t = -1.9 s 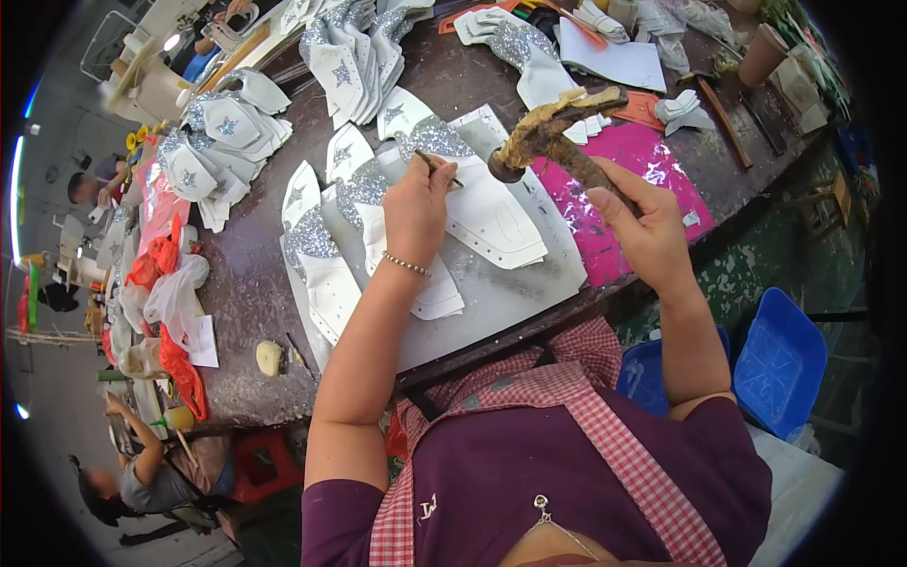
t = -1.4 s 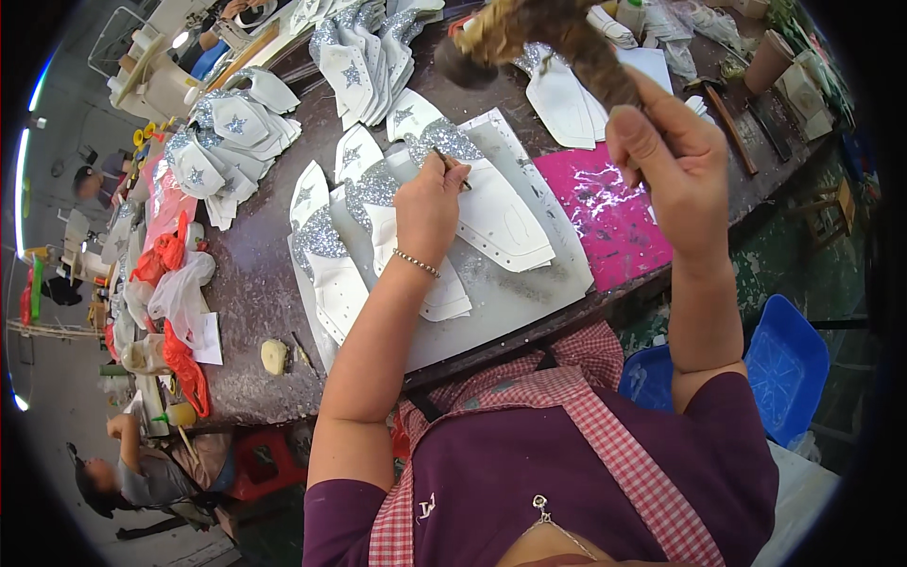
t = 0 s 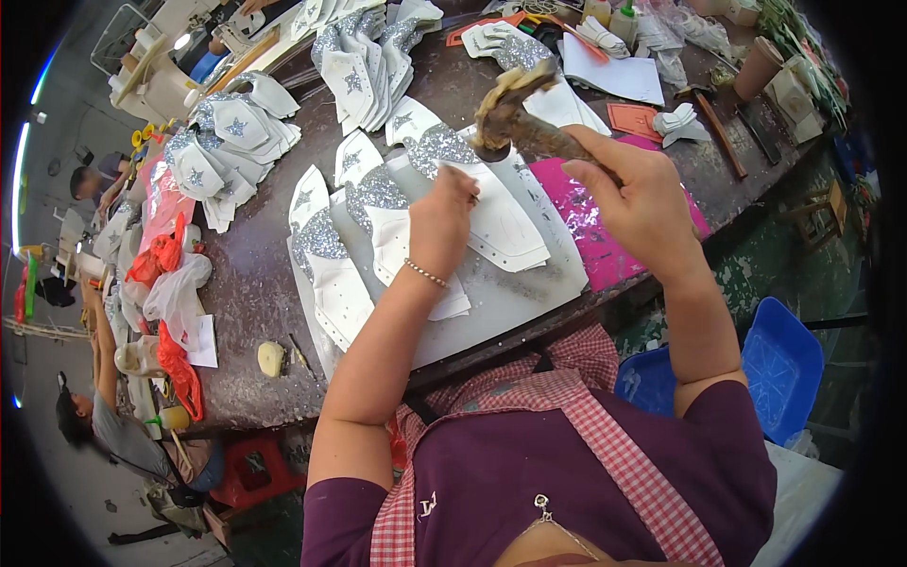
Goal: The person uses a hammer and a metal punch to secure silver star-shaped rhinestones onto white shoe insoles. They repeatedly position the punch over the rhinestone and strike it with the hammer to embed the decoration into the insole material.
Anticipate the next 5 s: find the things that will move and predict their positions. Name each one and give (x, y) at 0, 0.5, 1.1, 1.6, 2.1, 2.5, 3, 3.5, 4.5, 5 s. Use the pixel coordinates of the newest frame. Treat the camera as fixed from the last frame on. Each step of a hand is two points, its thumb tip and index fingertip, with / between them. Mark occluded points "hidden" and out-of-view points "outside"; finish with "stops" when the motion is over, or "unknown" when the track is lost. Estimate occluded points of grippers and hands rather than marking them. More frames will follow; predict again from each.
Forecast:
claw hammer with wrapped head: (541, 135) (573, 107) (624, 167) (622, 179) (620, 191) (618, 200) (618, 200) (618, 200) (618, 200) (593, 184)
thin metal punch: (465, 189) (472, 193) (389, 198) (290, 227) hidden hidden hidden (342, 224) (385, 228) (294, 297)
white shoe piece with silver glitter star: (326, 258) (326, 258) (326, 258) (340, 267) (145, 227) (155, 272) (268, 195) (327, 296) (322, 289) (322, 289)
white shoe piece with silver glitter star: (385, 221) (385, 221) (385, 221) (385, 221) (386, 269) (336, 155) (418, 331) (397, 223) (401, 235) (387, 236)
white shoe piece with silver glitter star: (479, 189) (479, 189) (479, 189) (476, 184) (440, 242) (366, 182) (430, 364) (438, 239) (435, 228) (370, 245)
left hand: (473, 182)/(465, 185) (481, 196)/(472, 199) (380, 191)/(391, 194) (315, 226)/(316, 233) (156, 248)/(142, 226) (135, 269)/(139, 250) (172, 220)/(189, 230) (348, 231)/(326, 228) (386, 233)/(365, 211) (304, 293)/(301, 283)
right hand: (577, 169)/(571, 134) (609, 155)/(599, 120) (641, 192)/(640, 163) (453, 159)/(430, 162) (410, 210)/(399, 215) (428, 155)/(408, 125) (500, 329)/(478, 295) (346, 138)/(369, 148) (465, 160)/(454, 148) (589, 170)/(589, 142)

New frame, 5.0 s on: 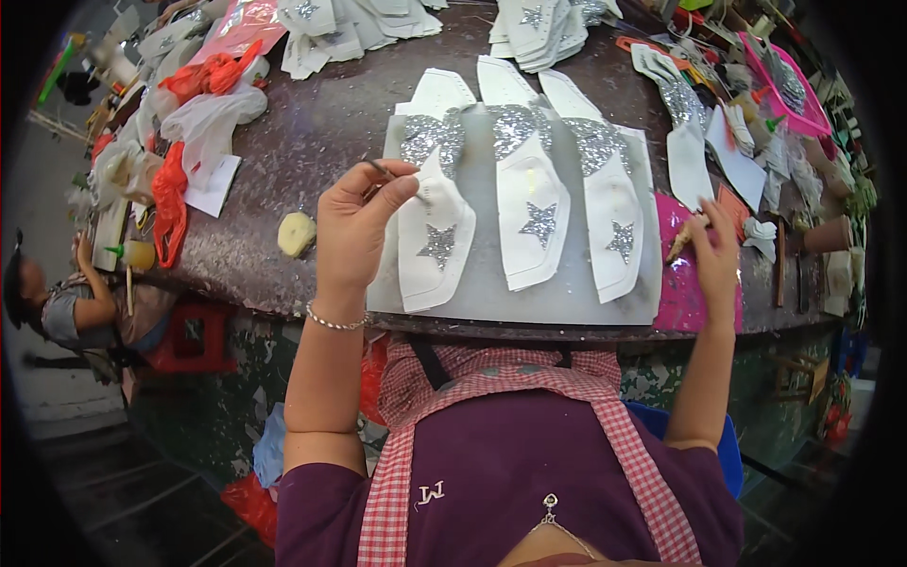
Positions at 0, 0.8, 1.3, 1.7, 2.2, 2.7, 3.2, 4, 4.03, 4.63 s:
claw hammer with wrapped head: (694, 238) (714, 209) (457, 132) (554, 147) (618, 74) (556, 148) (528, 142) (654, 186) (654, 183) (656, 145)
thin metal punch: (394, 179) (426, 174) (442, 172) (428, 178) (440, 179) (432, 188) (463, 193) (507, 146) stops
left hand: (411, 180)/(411, 168) (439, 177)/(428, 178) (447, 179)/(438, 179) (438, 180)/(432, 182) (452, 190)/(444, 189) (444, 189)/(438, 194) (468, 203)/(456, 200) (523, 151)/(517, 155) (522, 152)/(516, 155) (536, 155)/(520, 159)
right hand: (693, 224)/(701, 202) (709, 247)/(701, 237) (549, 167)/(527, 107) (593, 205)/(590, 159) (619, 173)/(617, 95) (596, 205)/(594, 154) (582, 211)/(568, 152) (663, 244)/(666, 206) (661, 242)/(665, 203) (665, 197)/(668, 152)

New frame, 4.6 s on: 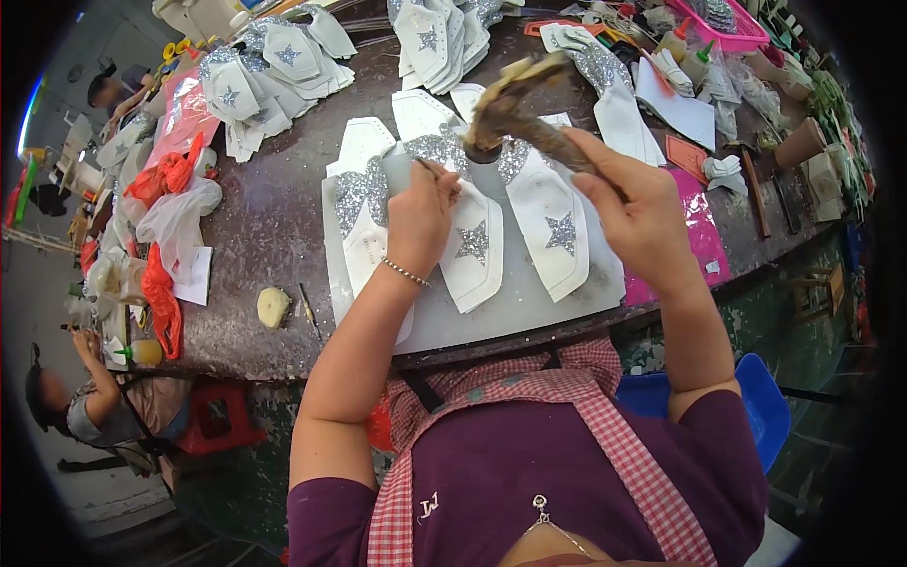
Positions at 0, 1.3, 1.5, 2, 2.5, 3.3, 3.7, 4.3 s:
claw hammer with wrapped head: (544, 136) (573, 151) (612, 105) (645, 157) (651, 161) (659, 149) (634, 149) (708, 139)
thin metal punch: (432, 172) (454, 188) (469, 192) (510, 171) (524, 162) (530, 167) (550, 168) (556, 176)
left hand: (457, 177)/(445, 185) (466, 192)/(455, 199) (482, 197)/(467, 201) (522, 174)/(511, 177) (539, 170)/(527, 172) (547, 175)/(533, 177) (559, 178)/(543, 175) (569, 189)/(553, 187)
right hand: (582, 181)/(572, 133) (605, 202)/(599, 155) (625, 187)/(623, 129) (661, 212)/(660, 173) (672, 211)/(673, 171) (674, 203)/(679, 159) (673, 205)/(675, 154) (710, 201)/(718, 153)

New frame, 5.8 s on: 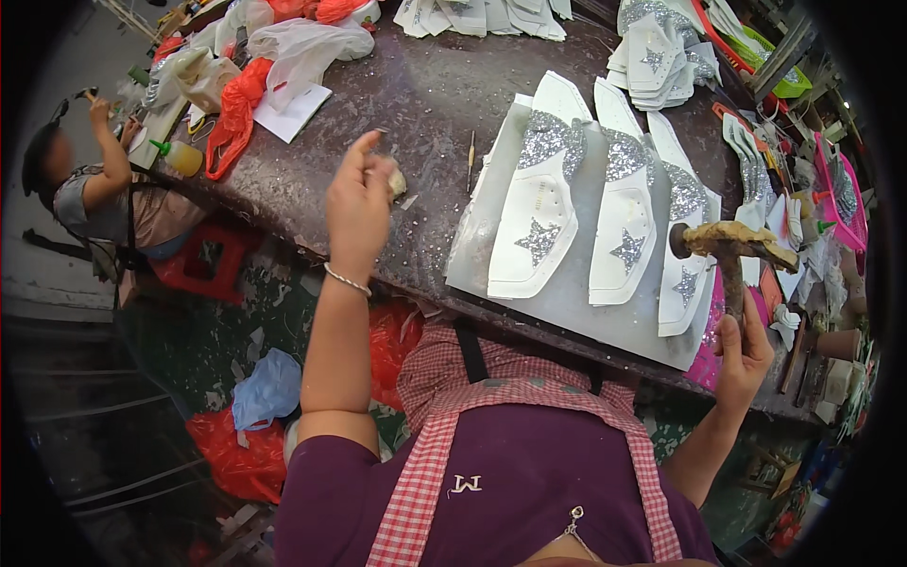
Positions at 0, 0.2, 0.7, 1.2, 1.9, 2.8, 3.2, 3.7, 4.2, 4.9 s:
claw hammer with wrapped head: (731, 276) (733, 279) (729, 288) (703, 280) (851, 258) (730, 220) (688, 229) (724, 228) (686, 238) (652, 239)
thin metal punch: (383, 153) (366, 151) (440, 173) (554, 191) (585, 200) (570, 205) (556, 203) (554, 219) (535, 212) (555, 235)
left hand: (387, 162)/(385, 159) (375, 151)/(376, 148) (454, 174)/(454, 176) (571, 200)/(559, 197) (584, 219)/(572, 211) (573, 225)/(563, 217) (570, 221)/(553, 214) (560, 237)/(552, 229) (548, 229)/(542, 225) (554, 248)/(542, 239)
right hand: (728, 319)/(742, 287) (729, 322)/(744, 290) (720, 327)/(737, 293) (701, 326)/(713, 293) (818, 298)/(817, 231) (732, 285)/(741, 243) (698, 286)/(709, 242) (728, 292)/(734, 249) (693, 297)/(703, 254) (679, 299)/(686, 252)

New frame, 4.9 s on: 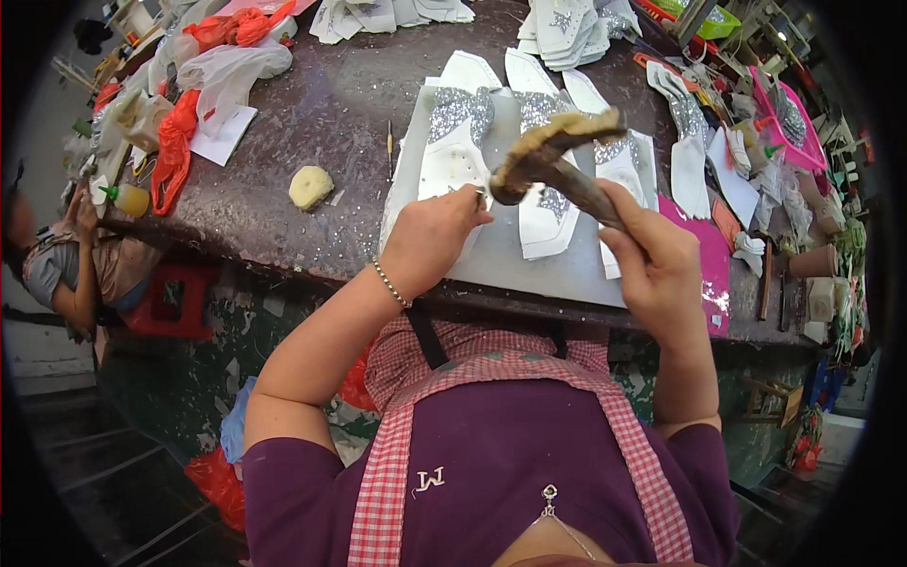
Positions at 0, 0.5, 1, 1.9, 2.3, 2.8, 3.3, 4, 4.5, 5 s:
claw hammer with wrapped head: (570, 180) (596, 190) (561, 191) (755, 213) (600, 191) (594, 202) (576, 189) (693, 236) (820, 232) (686, 216)
thin metal punch: (479, 201) (455, 207) (481, 214) (469, 226) (430, 200) (459, 198) (478, 206) (565, 151) (586, 159) (567, 161)
left hand: (481, 213)/(467, 207) (468, 218)/(462, 216) (475, 228)/(465, 227) (472, 241)/(460, 236) (457, 212)/(451, 216) (476, 212)/(465, 205) (481, 214)/(467, 211) (575, 162)/(565, 160) (588, 175)/(578, 168) (578, 170)/(564, 168)
right hand: (613, 234)/(608, 186) (621, 241)/(623, 199) (610, 249)/(607, 198) (729, 260)/(713, 200) (620, 246)/(620, 202) (614, 250)/(617, 210) (617, 244)/(615, 195) (689, 281)/(695, 252) (783, 237)/(784, 199) (691, 254)/(699, 221)

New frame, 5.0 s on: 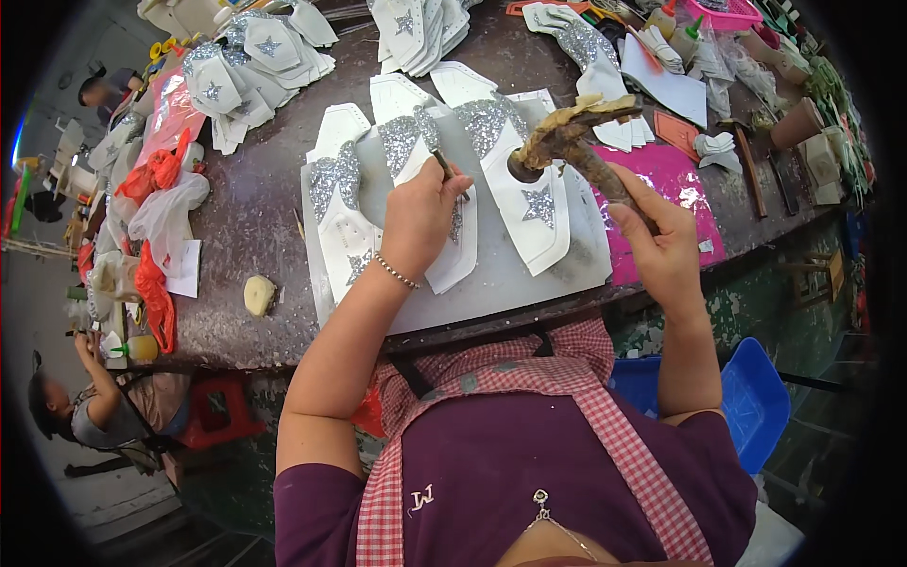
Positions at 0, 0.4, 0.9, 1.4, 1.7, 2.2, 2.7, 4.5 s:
claw hammer with wrapped head: (592, 167) (674, 99) (595, 154) (705, 101) (562, 152) (587, 153) (584, 161) (541, 203)
thin metal punch: (448, 172) (467, 173) (440, 176) (463, 188) (454, 187) (454, 196) (436, 199) (475, 237)
left hand: (462, 175)/(451, 179) (478, 188)/(462, 185) (460, 182)/(451, 190) (478, 204)/(459, 205) (465, 195)/(456, 197) (470, 215)/(454, 212) (457, 210)/(450, 216) (478, 248)/(463, 246)
right hand: (615, 208)/(611, 166) (666, 174)/(654, 119) (623, 207)/(616, 162) (686, 191)/(679, 123) (609, 208)/(596, 160) (632, 210)/(627, 163) (616, 216)/(608, 167) (605, 246)/(600, 191)

